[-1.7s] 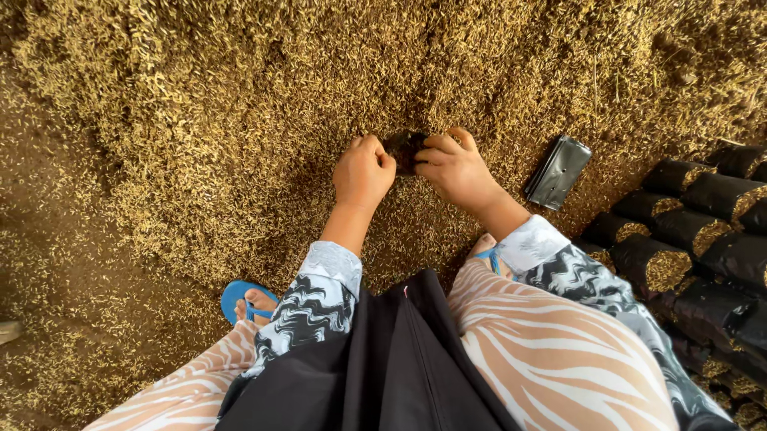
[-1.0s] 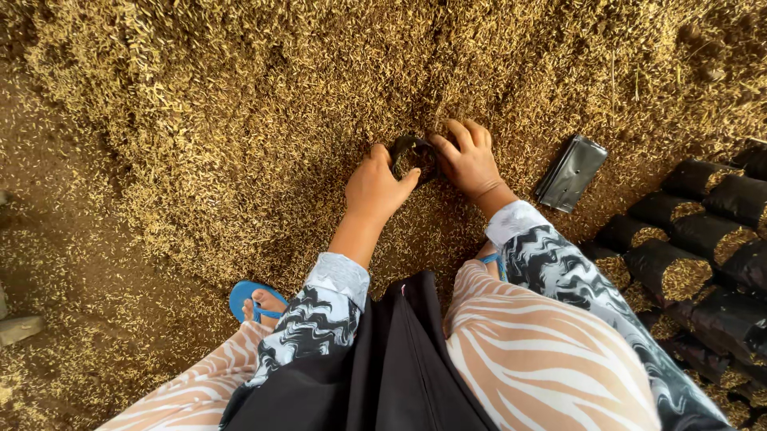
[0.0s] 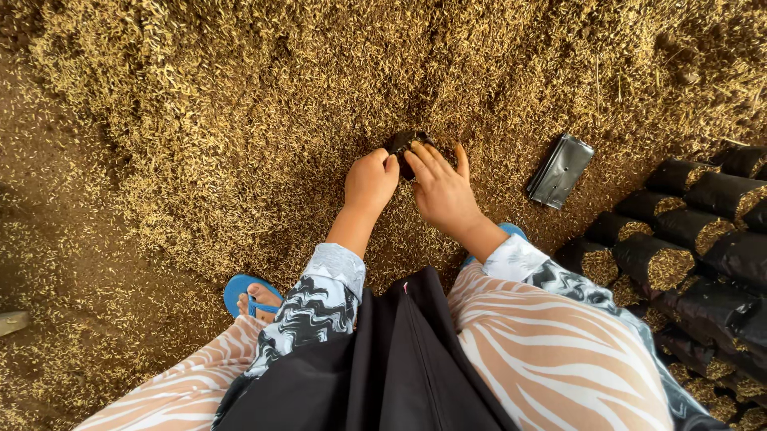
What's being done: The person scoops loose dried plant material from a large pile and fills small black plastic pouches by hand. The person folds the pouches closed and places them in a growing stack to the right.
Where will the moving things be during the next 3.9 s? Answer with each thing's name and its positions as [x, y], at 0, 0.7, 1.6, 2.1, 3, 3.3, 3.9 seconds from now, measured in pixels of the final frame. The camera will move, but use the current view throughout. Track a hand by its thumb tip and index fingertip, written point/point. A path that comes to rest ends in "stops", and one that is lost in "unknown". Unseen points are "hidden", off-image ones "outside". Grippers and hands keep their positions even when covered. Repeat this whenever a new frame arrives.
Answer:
left hand: [394, 158]/[389, 167] [392, 155]/[387, 166] [408, 172]/[393, 181] [398, 168]/[389, 177] [403, 163]/[385, 173] [402, 151]/[388, 148] [396, 165]/[384, 175]
right hand: [423, 186]/[412, 153] [438, 112]/[432, 88] [428, 143]/[424, 131] [427, 192]/[403, 156] [527, 104]/[533, 96] [458, 143]/[458, 120] [451, 127]/[445, 122]

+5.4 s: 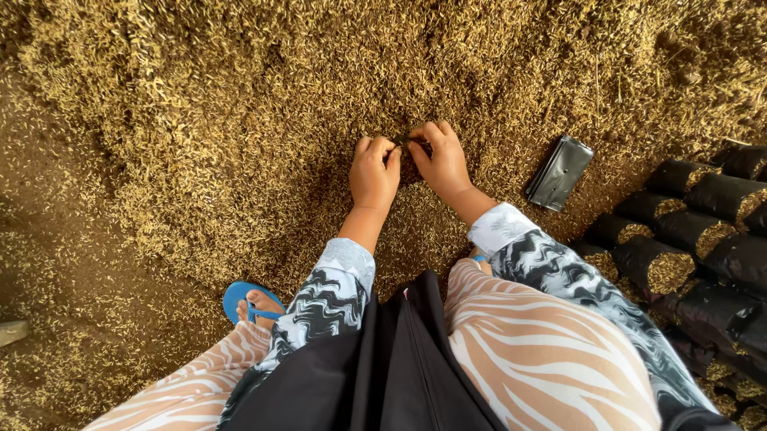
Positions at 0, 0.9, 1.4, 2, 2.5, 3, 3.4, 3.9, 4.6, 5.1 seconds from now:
black plastic pouch: [406, 160] [406, 155] [407, 153] [396, 149] [399, 154] [401, 159] [400, 160] [406, 164] [700, 201] outside
left hand: [397, 151]/[391, 151] [401, 162]/[387, 184] [396, 168]/[384, 183] [386, 165]/[382, 170] [392, 165]/[382, 172] [393, 161]/[384, 171] [393, 157]/[383, 167] [391, 156]/[384, 164] [562, 182]/[553, 179] [566, 187]/[559, 183]
right hand: [411, 144]/[414, 134] [448, 155]/[464, 135] [450, 145]/[442, 143] [395, 197]/[397, 154] [398, 193]/[406, 147] [400, 203]/[408, 160] [394, 209]/[407, 156] [406, 201]/[413, 155] [665, 224]/[735, 176] outside

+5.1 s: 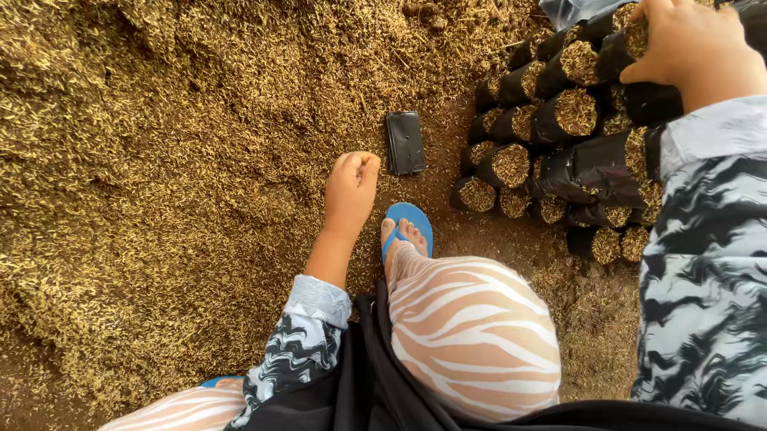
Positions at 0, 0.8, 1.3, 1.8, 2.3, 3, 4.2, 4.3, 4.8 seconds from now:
black plastic pouch: [623, 53] [629, 71] [626, 59] [635, 66] [635, 66] [635, 66] hidden hidden hidden
black plastic pouch: hidden hidden hidden hidden hidden [392, 146] [404, 157] [380, 170] [311, 173]
bundle of flat black pouches: [405, 142] [405, 142] [405, 142] [405, 142] [405, 142] [396, 140] [387, 142] [379, 153] [379, 153]
left hand: [376, 161]/[375, 160] [366, 160]/[364, 160] [365, 161]/[363, 161] [363, 166]/[361, 164] [348, 180]/[347, 180] [347, 186]/[347, 185] [348, 188]/[349, 185] [348, 183]/[347, 182] [316, 182]/[321, 182]
right hand: [629, 74]/[654, 18] [637, 94]/[656, 40] [636, 83]/[657, 28] [592, 34]/[616, 2] [406, 145]/[411, 137] [392, 159]/[394, 155] [398, 157]/[400, 150] [373, 171]/[374, 161] [321, 183]/[324, 175]

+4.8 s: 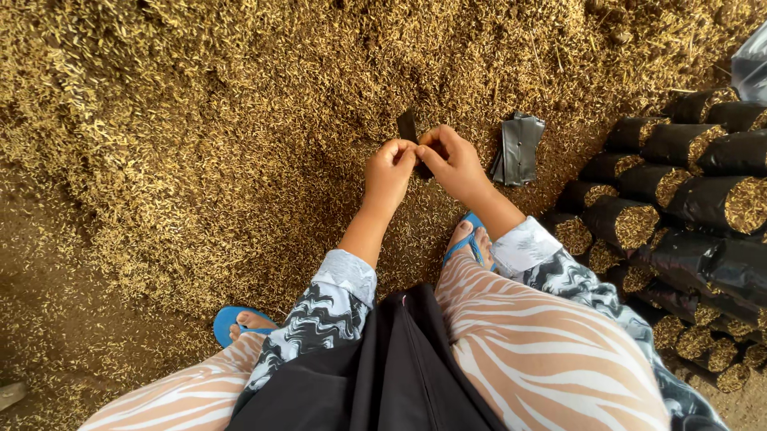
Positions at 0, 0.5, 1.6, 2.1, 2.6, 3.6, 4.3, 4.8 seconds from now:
black plastic pouch: [413, 138] [393, 138] [388, 137] [395, 142] [388, 123] [402, 138] stops
left hand: [412, 148]/[415, 150] [392, 144]/[391, 148] [368, 138]/[367, 140] [373, 146]/[366, 149] [385, 151]/[372, 143] [372, 141]/[372, 141] [369, 142]/[368, 138] [368, 142]/[366, 139]
right hand: [422, 152]/[427, 145] [405, 161]/[404, 150] [407, 152]/[415, 138] [411, 146]/[411, 131] [406, 143]/[410, 125] [429, 139]/[425, 128] [423, 131]/[429, 139] [435, 109]/[432, 123]

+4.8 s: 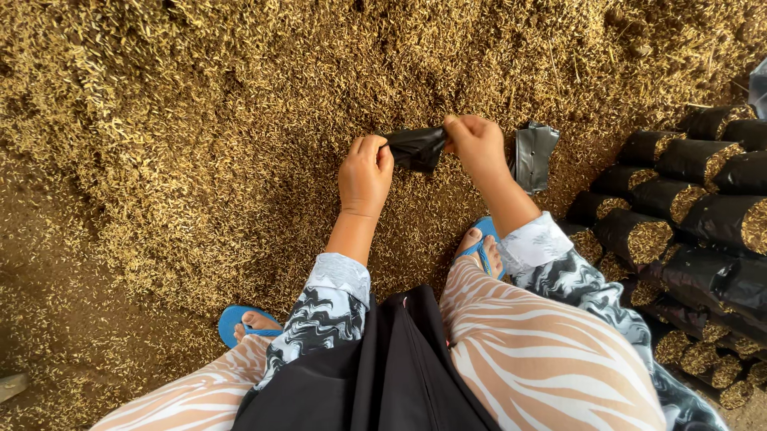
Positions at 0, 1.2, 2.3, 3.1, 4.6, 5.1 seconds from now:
black plastic pouch: [416, 148] [428, 122] [401, 145] [338, 140] [386, 152] [385, 159]
left hand: [382, 146]/[381, 143] [390, 156]/[395, 146] [407, 158]/[386, 137] [320, 131]/[315, 136] [373, 144]/[369, 146] [371, 150]/[368, 148]
right hand: [451, 116]/[447, 129] [424, 132]/[420, 142] [427, 108]/[382, 129] [366, 206]/[353, 172] [417, 106]/[417, 84] [392, 142]/[394, 126]

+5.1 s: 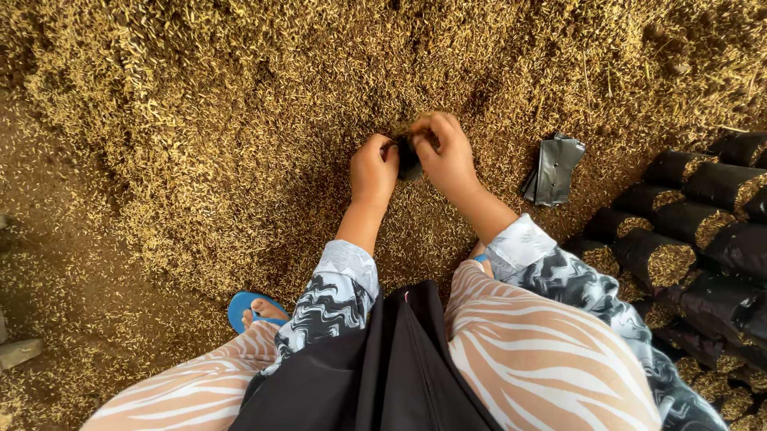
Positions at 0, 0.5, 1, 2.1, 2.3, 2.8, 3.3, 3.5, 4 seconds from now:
left hand: [394, 147]/[391, 145] [394, 148]/[388, 149] [397, 152]/[387, 146] [389, 152]/[384, 153] [390, 150]/[386, 152] [391, 151]/[388, 152] [391, 153]/[388, 151] [392, 154]/[390, 153] [394, 163]/[391, 161]
right hand: [416, 140]/[419, 125] [458, 114]/[481, 89] [445, 138]/[444, 123] [422, 125]/[432, 119] [425, 72]/[442, 41] [422, 112]/[422, 85] [414, 145]/[412, 127] [423, 173]/[404, 151] [419, 189]/[402, 163]

